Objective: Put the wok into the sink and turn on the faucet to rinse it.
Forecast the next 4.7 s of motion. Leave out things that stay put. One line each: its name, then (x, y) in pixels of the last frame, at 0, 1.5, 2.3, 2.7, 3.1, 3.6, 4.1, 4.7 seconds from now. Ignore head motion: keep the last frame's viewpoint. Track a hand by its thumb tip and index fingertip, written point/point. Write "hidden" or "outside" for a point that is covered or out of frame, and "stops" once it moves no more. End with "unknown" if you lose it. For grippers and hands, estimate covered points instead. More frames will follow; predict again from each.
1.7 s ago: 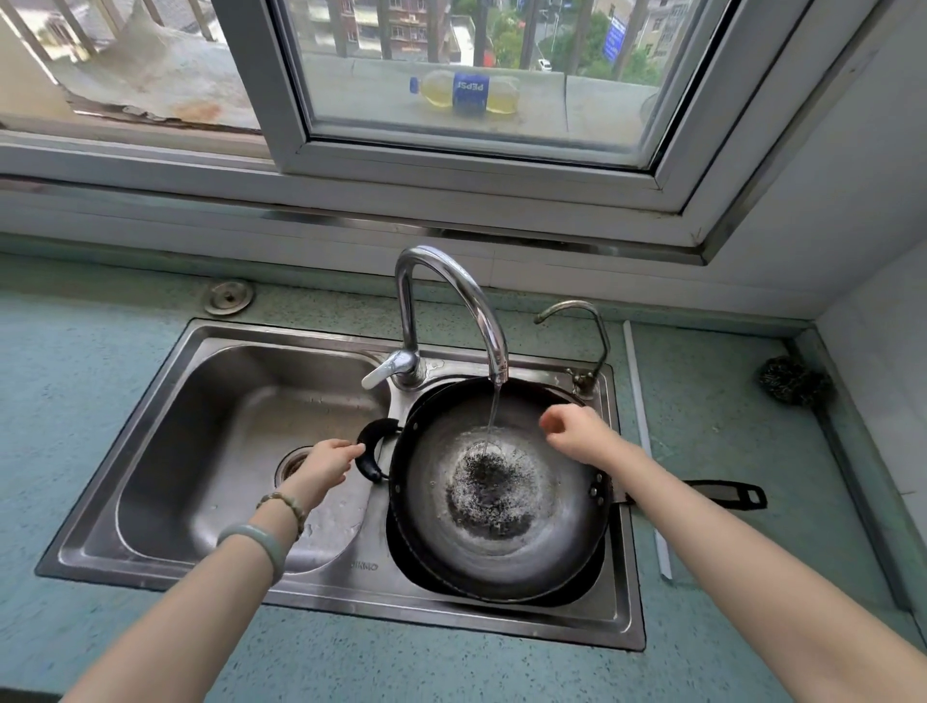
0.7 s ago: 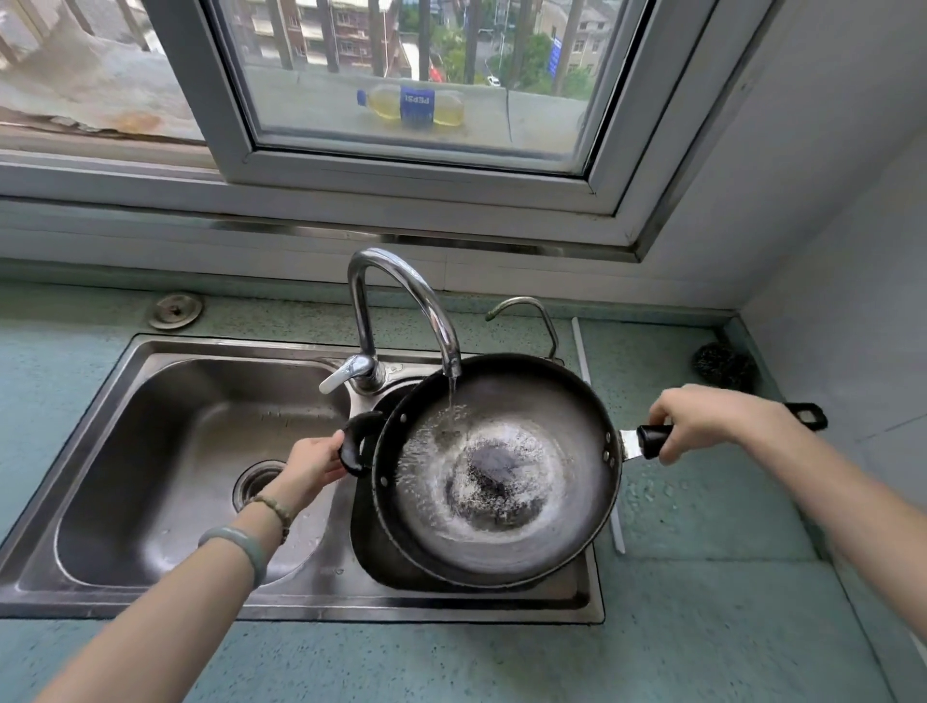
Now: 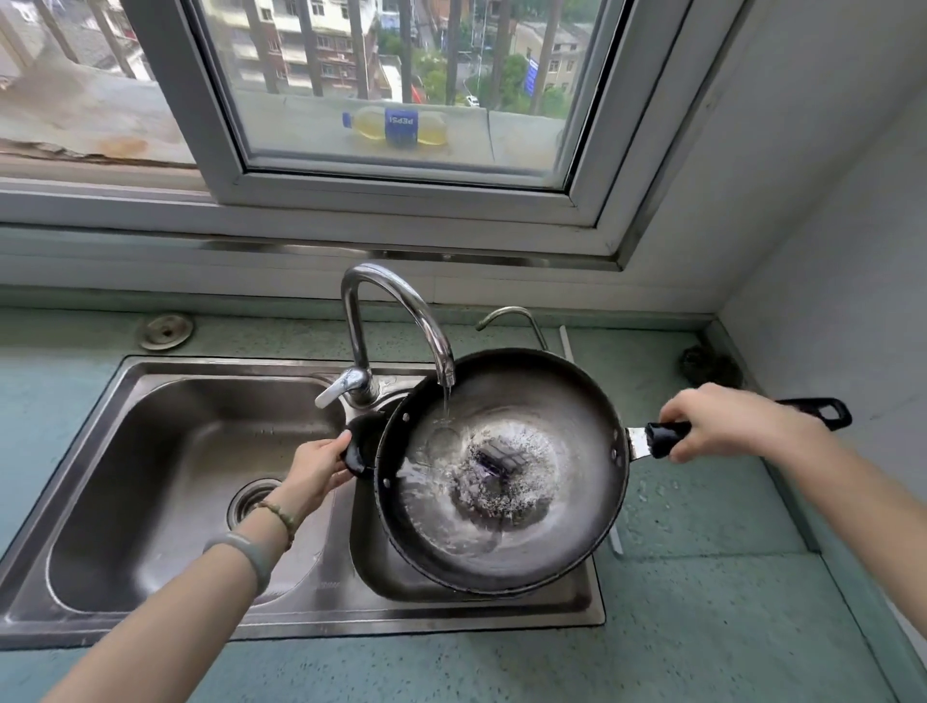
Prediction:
black wok with long handle: (501, 471) (463, 475) (465, 453) (453, 490) (461, 477) (444, 476) (471, 474) (536, 464)
left hand: (349, 433)/(357, 443) (313, 412)/(308, 417) (304, 436)/(304, 433) (298, 426)/(291, 440) (303, 463)/(303, 467) (296, 397)/(293, 406) (320, 468)/(323, 476) (410, 453)/(415, 461)
right hand: (671, 463)/(669, 443) (603, 496)/(600, 471) (607, 460)/(605, 434) (599, 498)/(593, 480) (611, 455)/(609, 429) (585, 499)/(580, 473) (617, 427)/(612, 402) (686, 396)/(703, 376)

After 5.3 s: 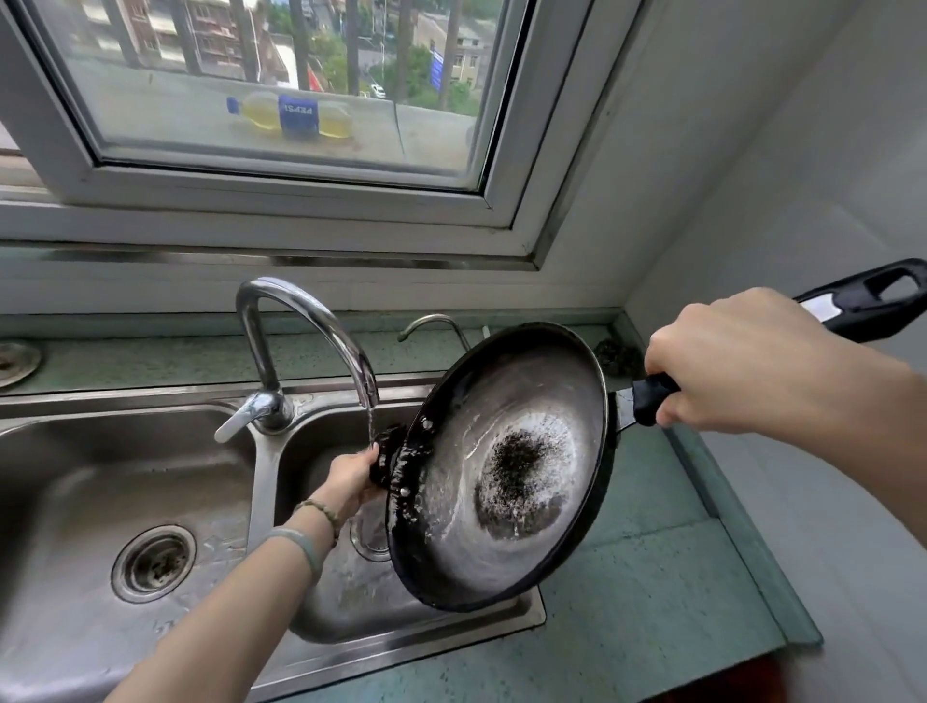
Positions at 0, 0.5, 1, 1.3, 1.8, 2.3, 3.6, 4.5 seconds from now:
black wok with long handle: (501, 467) (491, 470) (505, 480) (494, 473) (416, 504) (315, 487) (262, 474) (315, 487)
left hand: (381, 446)/(385, 459) (377, 445)/(380, 455) (382, 441)/(385, 455) (358, 444)/(362, 448) (230, 463)/(231, 472) (81, 368)/(33, 390) (112, 287)/(23, 300) (271, 347)/(216, 344)
right hand: (652, 390)/(671, 375) (655, 394)/(683, 395) (690, 406)/(717, 416) (678, 414)/(705, 406) (576, 498)/(574, 473) (483, 499)/(472, 470) (389, 495)/(366, 472) (398, 517)/(386, 505)

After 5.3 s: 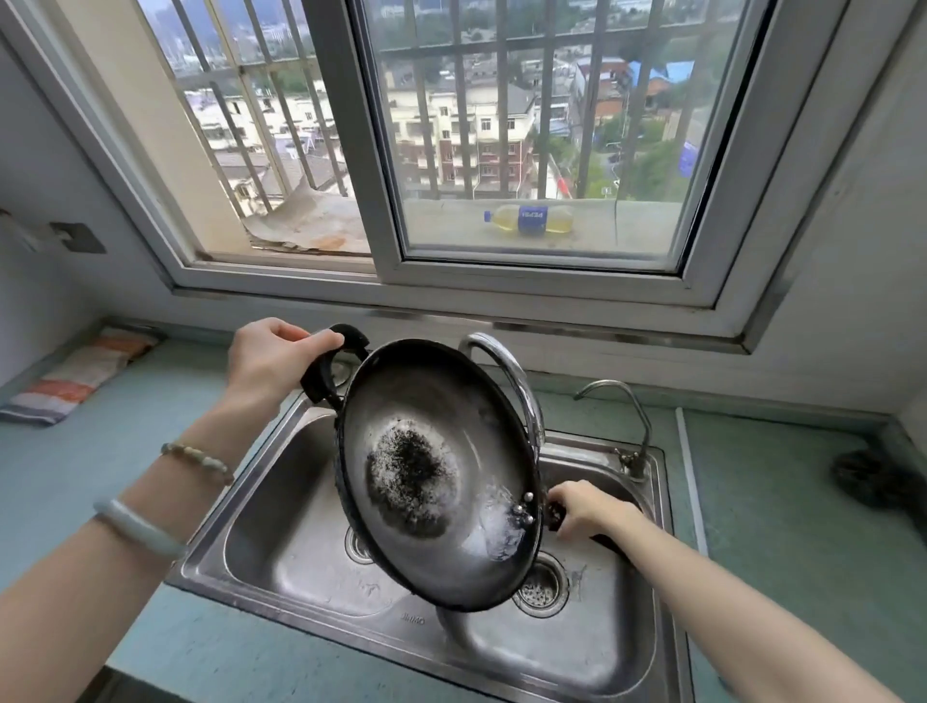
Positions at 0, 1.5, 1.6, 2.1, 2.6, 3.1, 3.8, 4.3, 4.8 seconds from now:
black wok with long handle: (439, 474) (542, 591) (539, 585) (544, 566) (544, 552) (543, 540) stops
left hand: (346, 332)/(315, 342) (415, 510)/(419, 512) (413, 500)/(415, 509) (405, 472)/(419, 523) (410, 468)/(411, 519) (411, 472)/(429, 511) (411, 464)/(428, 501) (429, 475)/(428, 514) (429, 486)/(420, 527)
right hand: (564, 532)/(554, 526) (725, 615)/(721, 603) (715, 601)/(710, 597) (711, 635)/(717, 626) (704, 611)/(701, 606) (695, 597)/(690, 566) (695, 580)/(683, 539) (689, 568)/(675, 537) (692, 569)/(677, 548)

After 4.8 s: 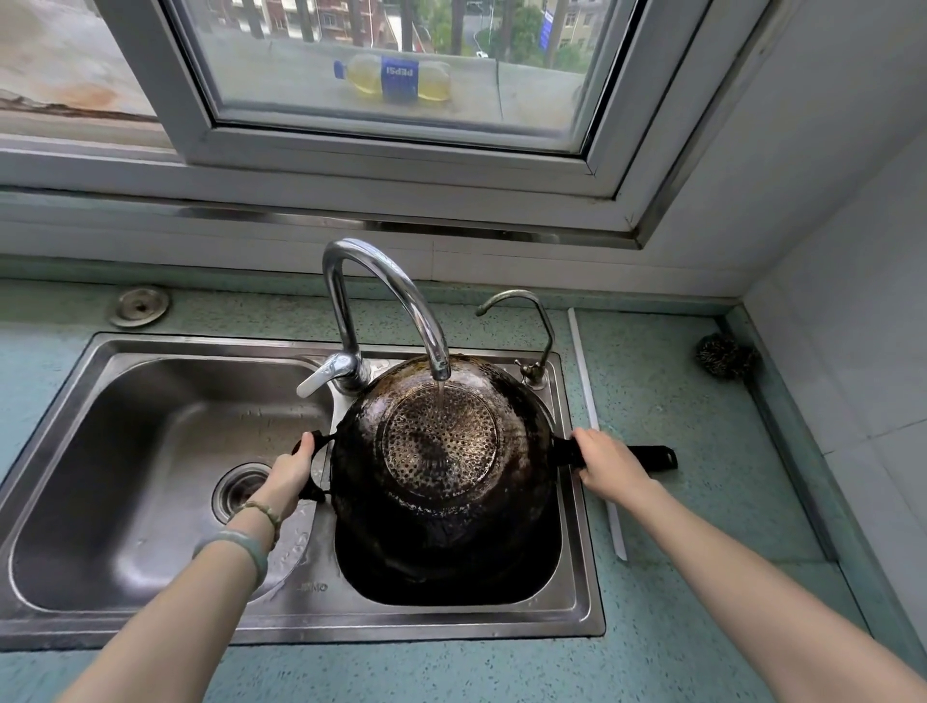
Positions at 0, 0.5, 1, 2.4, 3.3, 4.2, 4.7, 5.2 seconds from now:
black wok with long handle: (442, 467) (457, 454) (486, 457) (483, 480) (571, 490) (533, 495) (442, 481) (426, 477)
left hand: (309, 431)/(306, 473) (319, 420)/(322, 459) (344, 414)/(349, 458) (339, 425)/(354, 445) (445, 377)/(443, 405) (397, 393)/(403, 420) (294, 439)/(306, 478) (279, 455)/(287, 487)
right hand: (590, 466)/(577, 449) (608, 451)/(598, 435) (656, 460)/(644, 445) (662, 501)/(647, 487) (781, 613)/(765, 589) (727, 580)/(710, 559) (603, 473)/(585, 472) (573, 452)/(547, 438)

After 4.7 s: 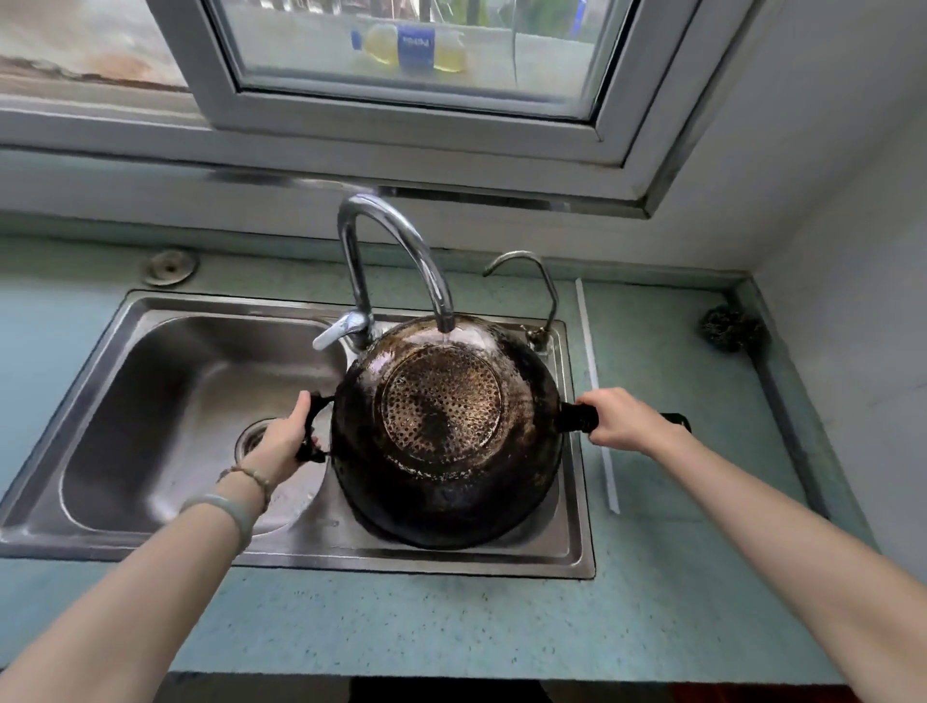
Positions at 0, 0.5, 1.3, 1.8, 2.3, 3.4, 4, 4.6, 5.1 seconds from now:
black wok with long handle: (446, 432) (431, 427) (449, 416) (434, 418) (446, 426) (457, 382) (454, 377) (461, 397) (472, 421)
left hand: (310, 389)/(321, 425) (296, 404)/(303, 433) (311, 382)/(321, 417) (293, 392)/(302, 426) (302, 391)/(322, 407) (329, 386)/(326, 388) (314, 407)/(316, 414) (316, 419)/(323, 421) (316, 412)/(328, 394)
right hand: (599, 429)/(582, 427) (572, 411)/(548, 398) (590, 427)/(582, 417) (577, 419)/(568, 410) (595, 432)/(574, 415) (587, 435)/(584, 430) (579, 412)/(580, 405) (589, 413)/(593, 403) (621, 431)/(607, 416)

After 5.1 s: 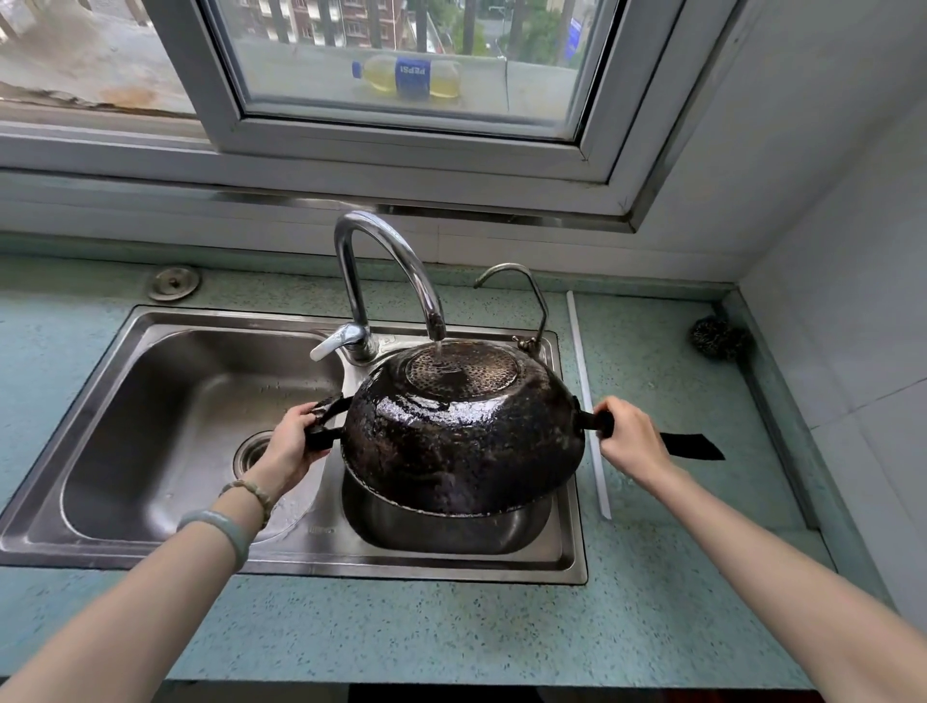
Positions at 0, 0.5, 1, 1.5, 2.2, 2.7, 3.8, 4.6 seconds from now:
black wok with long handle: (463, 428) (453, 404) (461, 427) (452, 426) (449, 444) stops
chrome gooseneck faucet: (384, 235) (384, 235) (384, 235) (384, 235) (384, 235) (384, 235) (391, 215) (396, 200)
left hand: (312, 421)/(325, 404) (307, 417)/(308, 436) (339, 407)/(321, 425) (332, 386)/(325, 395) (321, 419)/(317, 413) (330, 386)/(314, 342) (333, 403)/(320, 351) (331, 406)/(319, 350)
right hand: (611, 438)/(597, 423) (604, 446)/(591, 436) (604, 461)/(595, 447) (581, 446)/(581, 424) (579, 453)/(574, 429) (441, 332)/(451, 306) (453, 279)/(455, 261) (469, 237)/(466, 220)

